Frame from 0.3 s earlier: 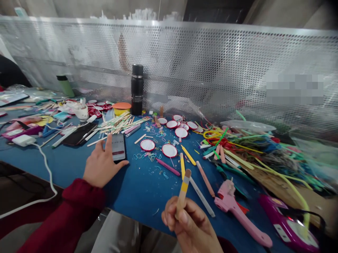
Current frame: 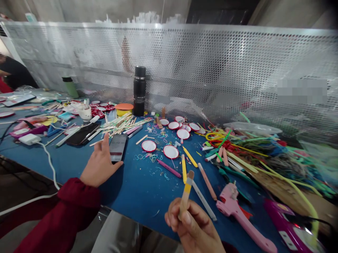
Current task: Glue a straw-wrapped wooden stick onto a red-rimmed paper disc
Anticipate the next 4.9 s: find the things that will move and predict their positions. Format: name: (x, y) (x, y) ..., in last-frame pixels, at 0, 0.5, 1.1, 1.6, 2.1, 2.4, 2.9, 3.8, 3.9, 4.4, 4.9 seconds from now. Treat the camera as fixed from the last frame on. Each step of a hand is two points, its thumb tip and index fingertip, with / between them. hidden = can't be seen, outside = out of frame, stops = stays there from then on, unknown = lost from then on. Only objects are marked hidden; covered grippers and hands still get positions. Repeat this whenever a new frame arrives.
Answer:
straw-wrapped wooden stick: (186, 193) (186, 190) (185, 190) (175, 187) (177, 189) (179, 191) (185, 184) (159, 152) (159, 151) (182, 166) (174, 156)
smartphone with lit screen: (117, 148) (125, 141) (126, 140) (132, 137) (136, 135) (132, 135) (129, 136) stops
pink glue gun: (236, 209) (236, 209) (236, 209) (236, 209) (236, 209) (236, 209) (236, 209) (236, 209) (236, 209) (233, 207) (250, 209)
left hand: (122, 158)/(108, 133) (125, 152)/(116, 127) (129, 153)/(116, 129) (135, 147)/(126, 126) (137, 145)/(127, 124) (133, 144)/(122, 124) (178, 187)/(184, 182) (162, 156)/(161, 162) (160, 156)/(160, 163) (183, 179)/(180, 179) (176, 164)/(176, 162)
right hand: (184, 212)/(175, 213) (184, 207)/(174, 208) (182, 207)/(175, 209) (174, 202)/(166, 204) (174, 205)/(167, 208) (177, 207)/(169, 210) (180, 201)/(175, 203) (163, 166)/(159, 165) (168, 175)/(166, 169) (244, 222)/(239, 204) (248, 217)/(250, 203)

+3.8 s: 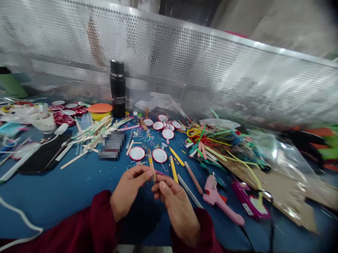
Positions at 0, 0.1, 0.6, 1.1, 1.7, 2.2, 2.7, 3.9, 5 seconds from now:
straw-wrapped wooden stick: (152, 165) (152, 164) (177, 177) (166, 165) (156, 157) (156, 154) (179, 181) (177, 193) (155, 153)
pink glue gun: (217, 197) (217, 197) (214, 195) (226, 194) (197, 183) (183, 180) (203, 178) (201, 173) (183, 184)
left hand: (156, 170)/(155, 175) (154, 171)/(154, 176) (180, 191)/(176, 190) (170, 173)/(168, 170) (161, 163)/(159, 166) (160, 165)/(163, 162) (170, 193)/(178, 202) (182, 200)/(180, 199) (157, 157)/(159, 155)
right hand: (159, 181)/(153, 178) (165, 190)/(160, 181) (223, 206)/(218, 191) (225, 201)/(225, 189) (186, 183)/(178, 180) (179, 181)/(170, 181) (184, 172)/(181, 172) (183, 175)/(181, 171) (182, 194)/(175, 181)

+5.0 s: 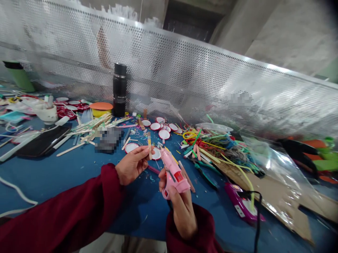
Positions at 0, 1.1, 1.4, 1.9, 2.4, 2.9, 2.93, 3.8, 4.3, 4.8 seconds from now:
left hand: (151, 149)/(153, 148) (151, 148)/(152, 149) (151, 148)/(151, 150) (150, 148)/(153, 148) (150, 148)/(150, 149) (148, 148)/(151, 147) (148, 147)/(151, 146) (145, 145)/(148, 142) (146, 144)/(148, 142) (148, 149)/(152, 147)
right hand: (171, 183)/(166, 172) (179, 177)/(162, 170) (178, 177)/(161, 172) (177, 178)/(162, 174) (177, 177)/(162, 175) (177, 178)/(162, 175) (177, 178)/(162, 174) (177, 181)/(161, 178) (179, 182)/(164, 178) (178, 180)/(165, 176)

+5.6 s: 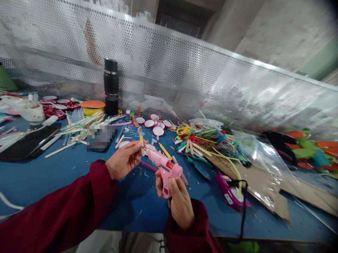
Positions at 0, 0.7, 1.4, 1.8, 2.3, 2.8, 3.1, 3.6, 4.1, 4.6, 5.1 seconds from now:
straw-wrapped wooden stick: (142, 142) (139, 140) (139, 138) (141, 141) (143, 144) (143, 144) (142, 142) (141, 140) (144, 145) (146, 147) (146, 147)
pink glue gun: (166, 166) (165, 168) (166, 170) (166, 169) (168, 168) (168, 169) (169, 172) (169, 175) (169, 172) (171, 168) (171, 169)
left hand: (141, 144)/(144, 142) (140, 142)/(142, 140) (140, 142)/(141, 139) (140, 144)/(143, 142) (142, 146)/(146, 144) (142, 146)/(145, 144) (141, 145)/(145, 143) (140, 144)/(144, 142) (143, 147)/(146, 144) (144, 149)/(147, 148) (145, 150)/(147, 149)
right hand: (171, 175)/(157, 174) (170, 177)/(156, 177) (171, 178)/(157, 177) (171, 178)/(157, 177) (172, 176)/(159, 175) (173, 178)/(160, 178) (173, 180)/(160, 179) (173, 184)/(160, 184) (174, 180)/(162, 180) (176, 177)/(163, 177) (177, 177)/(163, 178)

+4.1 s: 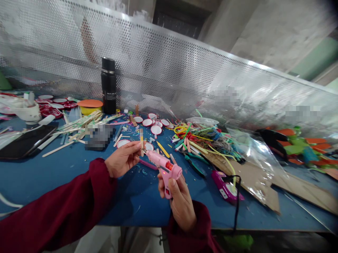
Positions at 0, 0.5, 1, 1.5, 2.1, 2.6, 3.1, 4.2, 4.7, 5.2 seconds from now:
straw-wrapped wooden stick: (142, 143) (144, 145) (144, 145) (144, 145) (142, 142) (139, 140) (140, 143) (151, 179) (168, 164) (156, 154)
pink glue gun: (166, 167) (168, 163) (168, 164) (167, 167) (167, 173) (180, 184) (202, 187) (209, 186) stops
left hand: (141, 145)/(144, 142) (142, 147)/(145, 146) (143, 148)/(145, 147) (142, 147)/(145, 145) (141, 145)/(143, 142) (137, 142)/(142, 141) (139, 145)/(143, 143) (148, 177)/(152, 174) (135, 154)/(137, 145) (122, 140)/(121, 141)
right hand: (171, 176)/(159, 176) (173, 172)/(161, 174) (173, 173)/(160, 174) (172, 176)/(160, 174) (172, 181)/(160, 182) (184, 199)/(178, 186) (204, 192)/(205, 185) (164, 162)/(157, 158) (181, 147)/(176, 147) (170, 140)/(164, 139)

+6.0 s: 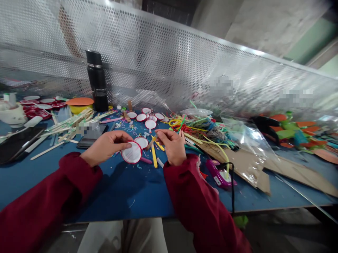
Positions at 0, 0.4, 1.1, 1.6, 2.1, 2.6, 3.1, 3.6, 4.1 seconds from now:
straw-wrapped wooden stick: (151, 143) (145, 142) (145, 145) (144, 145) (144, 145) (144, 145) (141, 139) stops
red-rimmed paper disc: (132, 153) (138, 152) (139, 155) (139, 154) (139, 154) (138, 154) (136, 150) (138, 151) (138, 152)
right hand: (157, 131)/(155, 131) (155, 136)/(152, 136) (149, 138)/(147, 138) (149, 139)/(146, 139) (148, 139)/(146, 140) (148, 140)/(146, 139) (144, 147)/(141, 144) (141, 147)/(141, 146) (142, 147)/(142, 147)

